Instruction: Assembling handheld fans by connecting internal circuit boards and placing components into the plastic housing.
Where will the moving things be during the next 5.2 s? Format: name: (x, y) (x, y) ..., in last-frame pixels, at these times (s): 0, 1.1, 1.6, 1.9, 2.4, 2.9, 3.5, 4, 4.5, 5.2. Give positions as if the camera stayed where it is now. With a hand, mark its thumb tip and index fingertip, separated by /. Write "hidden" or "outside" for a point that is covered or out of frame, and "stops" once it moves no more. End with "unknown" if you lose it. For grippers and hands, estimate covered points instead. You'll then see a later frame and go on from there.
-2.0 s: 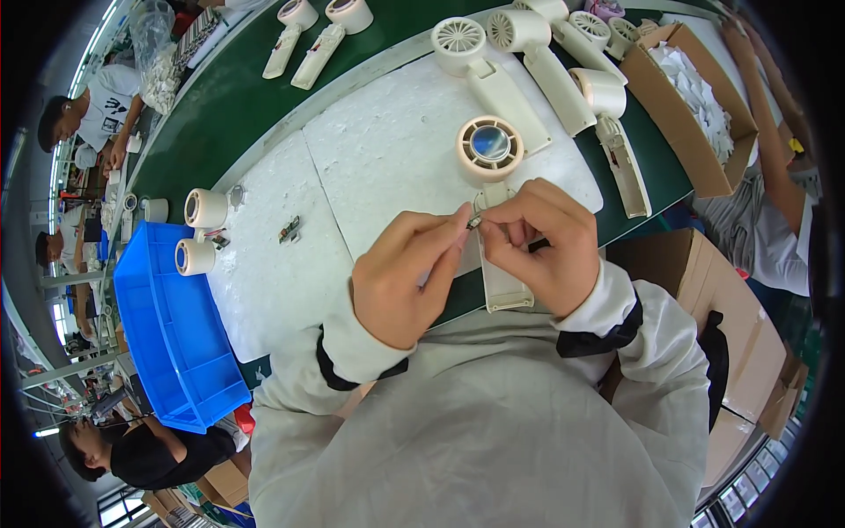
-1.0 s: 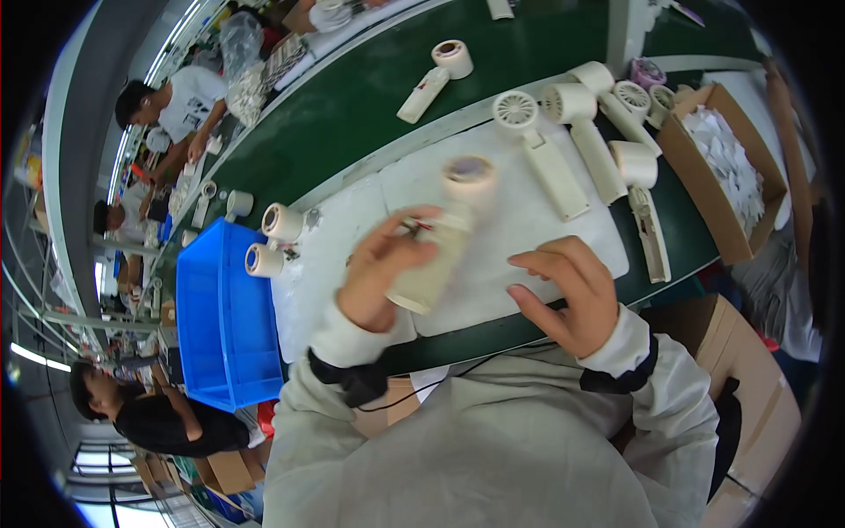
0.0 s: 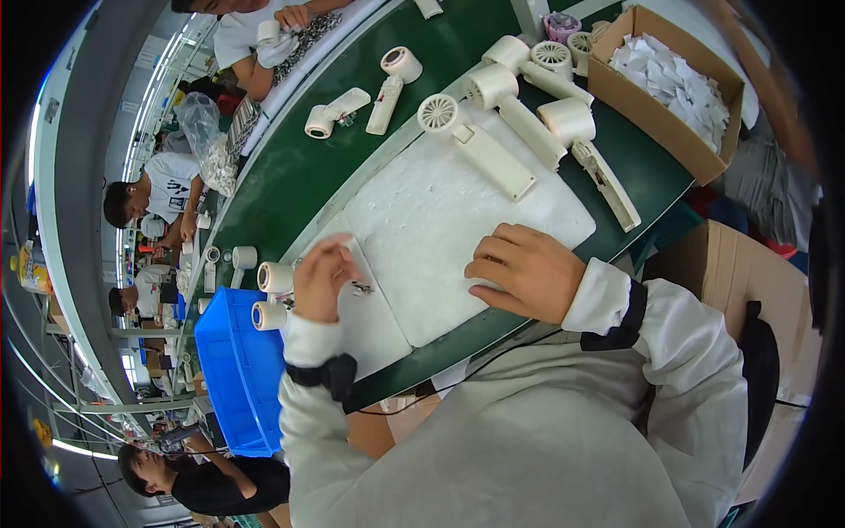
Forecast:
cream handheld fan with open handle: (335, 112) (335, 112) (335, 112) (335, 112) (405, 53) (403, 31) (427, 44) stops
cream handheld fan with open handle: (392, 87) (392, 87) (392, 87) (392, 87) (392, 87) (392, 87) (392, 87) (473, 41) (380, 174) (431, 244)
small green circuit board: (359, 286) (362, 204) hidden hidden hidden hidden hidden hidden hidden hidden
left hand: (335, 255)/(344, 241) (363, 185)/(366, 180) (363, 122)/(341, 123) (370, 107)/(340, 108) (401, 68)/(382, 59) (430, 68)/(424, 32) (462, 51)/(428, 49) (435, 58)/(422, 75) (343, 213)/(352, 232) (456, 271)/(437, 273)
right hand: (482, 293)/(477, 278) (477, 295)/(476, 279) (475, 293)/(475, 279) (476, 293)/(476, 282) (480, 300)/(479, 288) (485, 299)/(486, 288) (471, 291)/(477, 282) (473, 287)/(477, 279) (480, 286)/(474, 273) (473, 270)/(445, 241)

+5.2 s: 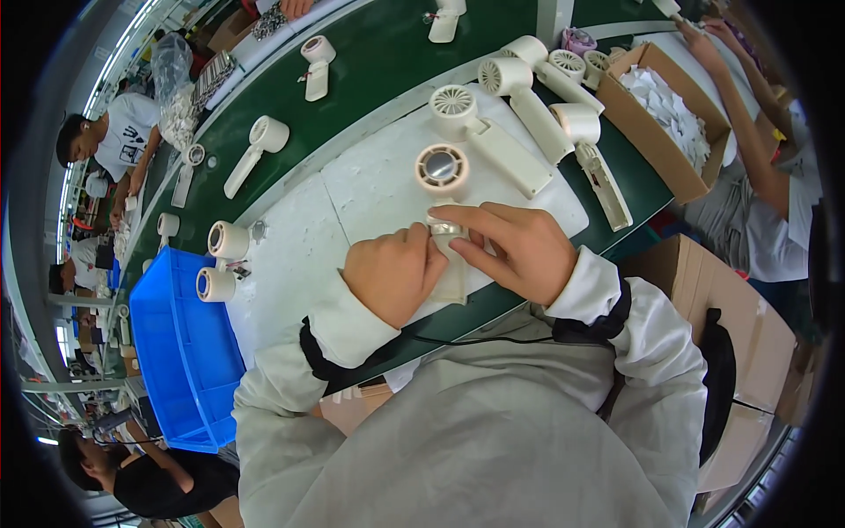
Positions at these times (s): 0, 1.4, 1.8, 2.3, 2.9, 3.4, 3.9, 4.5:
cream handheld fan with open handle: (445, 211) (481, 229) (481, 230) (475, 236) (478, 237) stops
small green circuit board: hidden (421, 237) (436, 234) (439, 253) (443, 248) (449, 256) (449, 256) (457, 252)
left hand: (439, 252)/(417, 252) (411, 245)/(429, 225) (427, 253)/(439, 233) (450, 275)/(444, 261) (442, 262)/(447, 249) (440, 266)/(453, 241) (439, 263)/(453, 241) (446, 265)/(457, 236)
right hand: (465, 250)/(442, 216) (479, 263)/(471, 251) (480, 264)/(472, 252) (476, 270)/(468, 258) (477, 270)/(469, 258) (476, 269)/(468, 257) (476, 271)/(468, 257) (486, 268)/(476, 254)

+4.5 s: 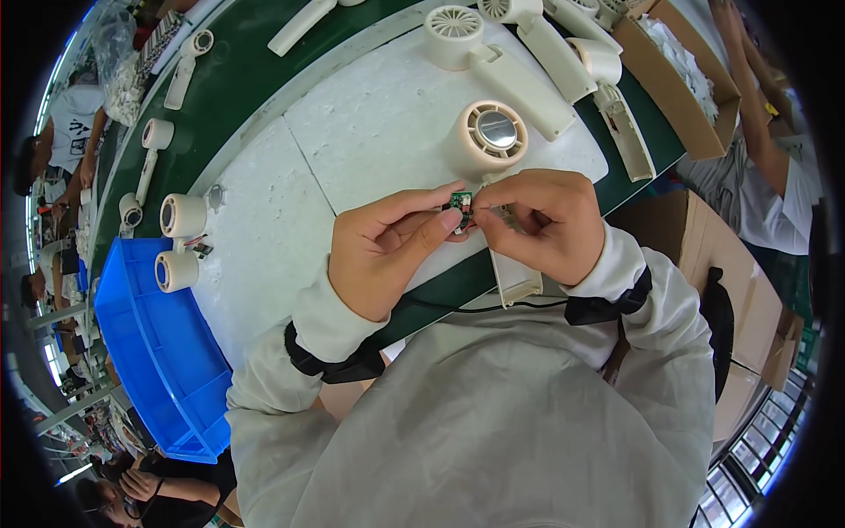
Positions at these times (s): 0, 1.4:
left hand: (449, 225)/(460, 188) (452, 238)/(470, 207)

